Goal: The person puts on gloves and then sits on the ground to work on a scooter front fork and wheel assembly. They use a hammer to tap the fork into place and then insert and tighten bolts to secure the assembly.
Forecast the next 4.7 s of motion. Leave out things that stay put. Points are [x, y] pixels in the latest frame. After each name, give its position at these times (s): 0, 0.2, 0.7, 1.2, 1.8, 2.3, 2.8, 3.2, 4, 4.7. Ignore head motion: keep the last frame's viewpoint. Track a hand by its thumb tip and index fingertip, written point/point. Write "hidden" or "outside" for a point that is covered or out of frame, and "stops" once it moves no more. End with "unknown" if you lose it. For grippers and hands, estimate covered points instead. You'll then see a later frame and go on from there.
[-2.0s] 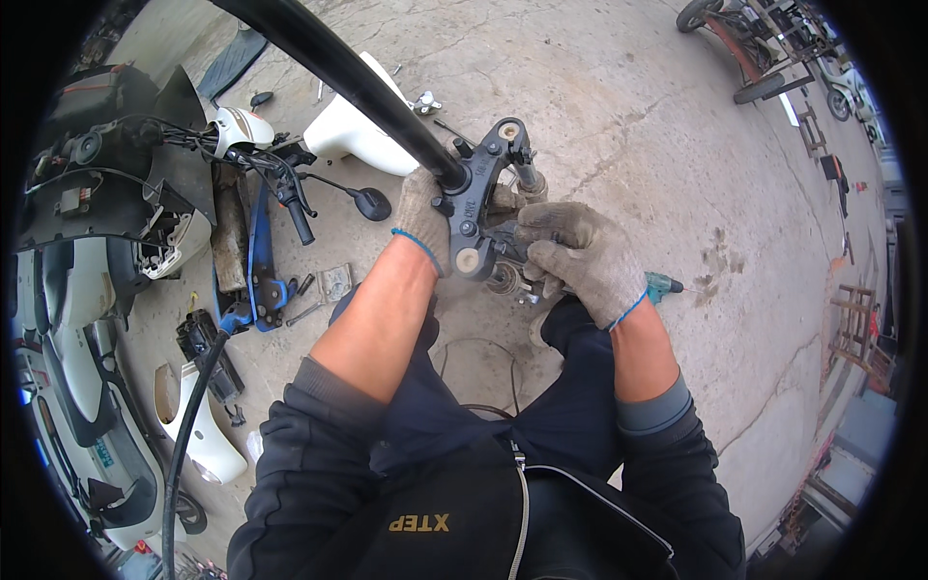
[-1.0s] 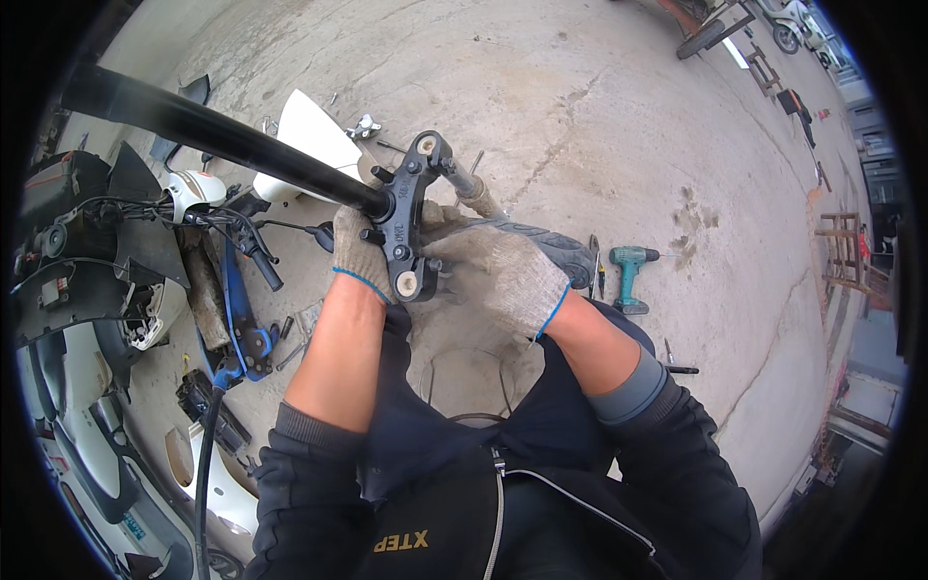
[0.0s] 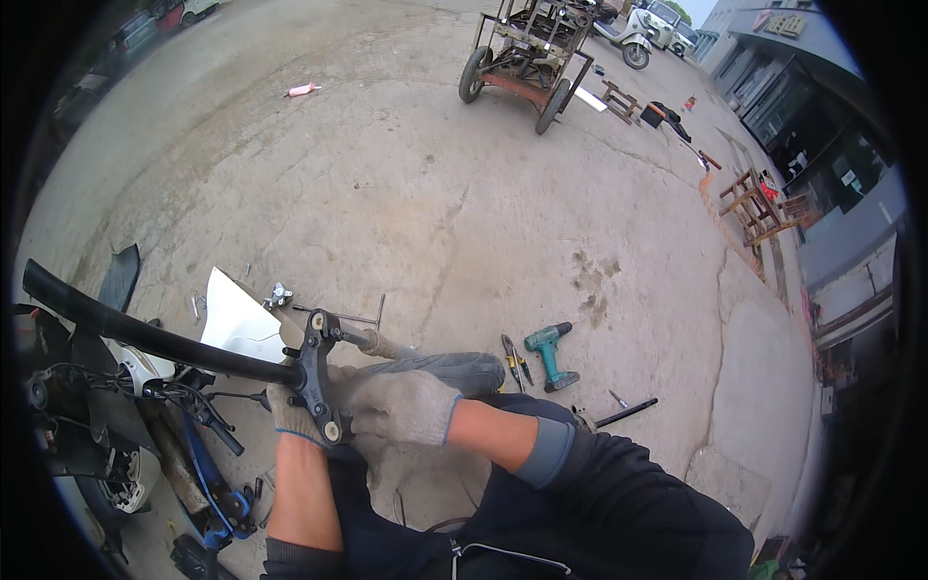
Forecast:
scooter front fork and wheel assembly: [313, 377] [314, 376] [302, 375] [316, 374] [321, 375] [331, 369] [328, 371] [331, 371] [324, 371] [322, 371]
small metal clamp bolt: hidden hidden hidden [349, 412] [352, 407] [364, 400] [365, 399] [363, 402] [357, 404] [352, 406]
left hand: [282, 357]/[316, 346] [281, 354]/[316, 341] [273, 350]/[305, 341] [282, 351]/[321, 338] [288, 349]/[331, 343] [293, 345]/[330, 340] [296, 342]/[331, 336] [292, 346]/[330, 342] [286, 347]/[333, 338] [289, 354]/[333, 346]

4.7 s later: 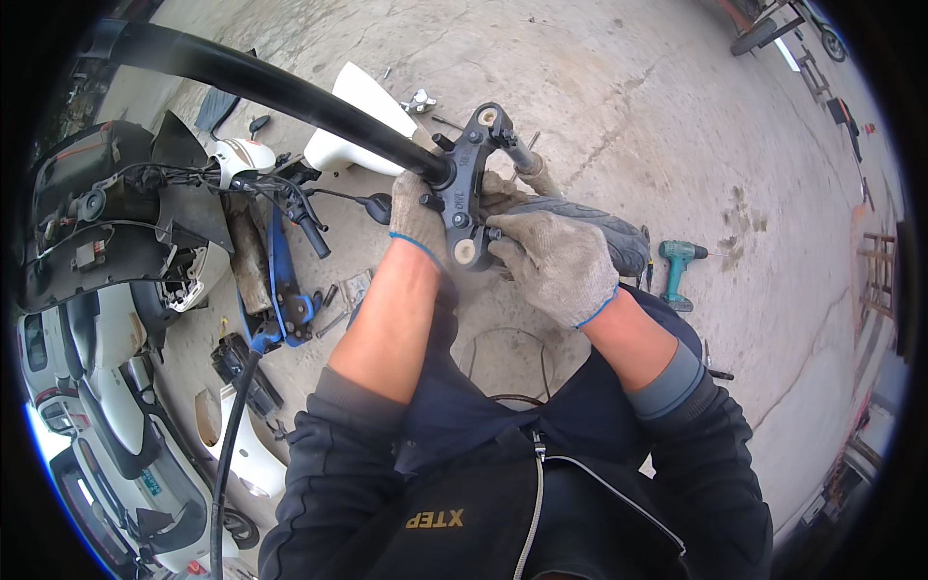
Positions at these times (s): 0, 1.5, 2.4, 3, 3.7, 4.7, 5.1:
scooter front fork and wheel assembly: [464, 183] [453, 181] [395, 140] [396, 147] [418, 148] [521, 163] [536, 195]
small metal clamp bolt: [493, 233] [485, 232] hidden hidden hidden hidden [564, 256]
left hand: [429, 154]/[487, 158] [424, 146]/[481, 155] [384, 142]/[415, 147] [373, 144]/[415, 153] [399, 148]/[434, 144] [491, 144]/[546, 157] [493, 154]/[559, 165]
right hand: [498, 254]/[493, 225] [496, 255]/[489, 221] [469, 248]/[468, 227] [466, 257]/[472, 234] [491, 277]/[494, 248] [550, 273]/[546, 244] [572, 270]/[565, 243]

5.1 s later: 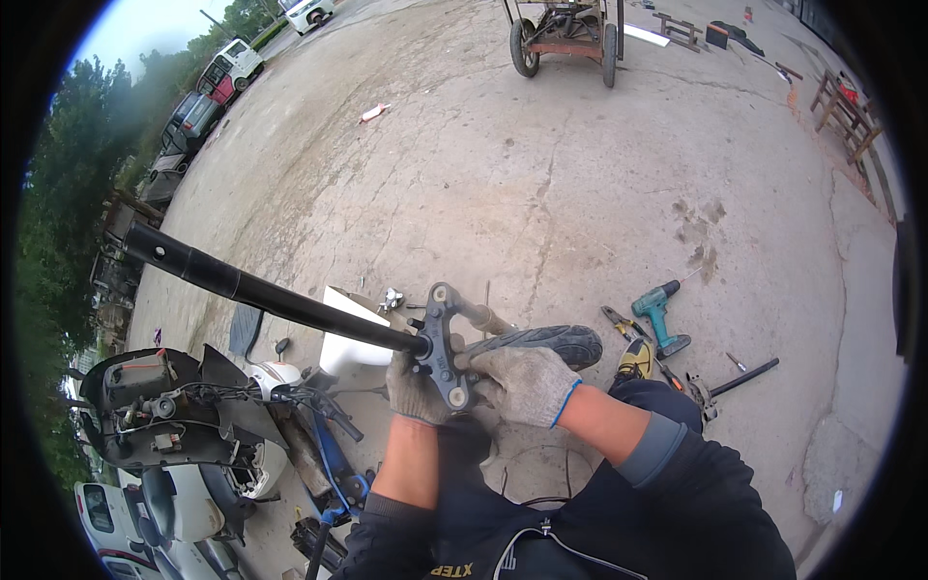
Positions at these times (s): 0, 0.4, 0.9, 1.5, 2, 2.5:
scooter front fork and wheel assembly: [438, 348] [442, 342] [440, 331] [450, 328] [445, 340] [446, 343]
small metal clamp bolt: [474, 378] [475, 372] [476, 359] [484, 356] [480, 370] [477, 374]
left hand: [396, 337]/[447, 321] [401, 330]/[446, 314] [400, 319]/[447, 303] [414, 317]/[455, 302] [410, 327]/[452, 311] [407, 331]/[447, 317]
right hand: [481, 386]/[474, 370] [486, 377]/[483, 366] [486, 365]/[478, 350] [496, 361]/[482, 345] [489, 375]/[479, 360] [485, 380]/[475, 363]

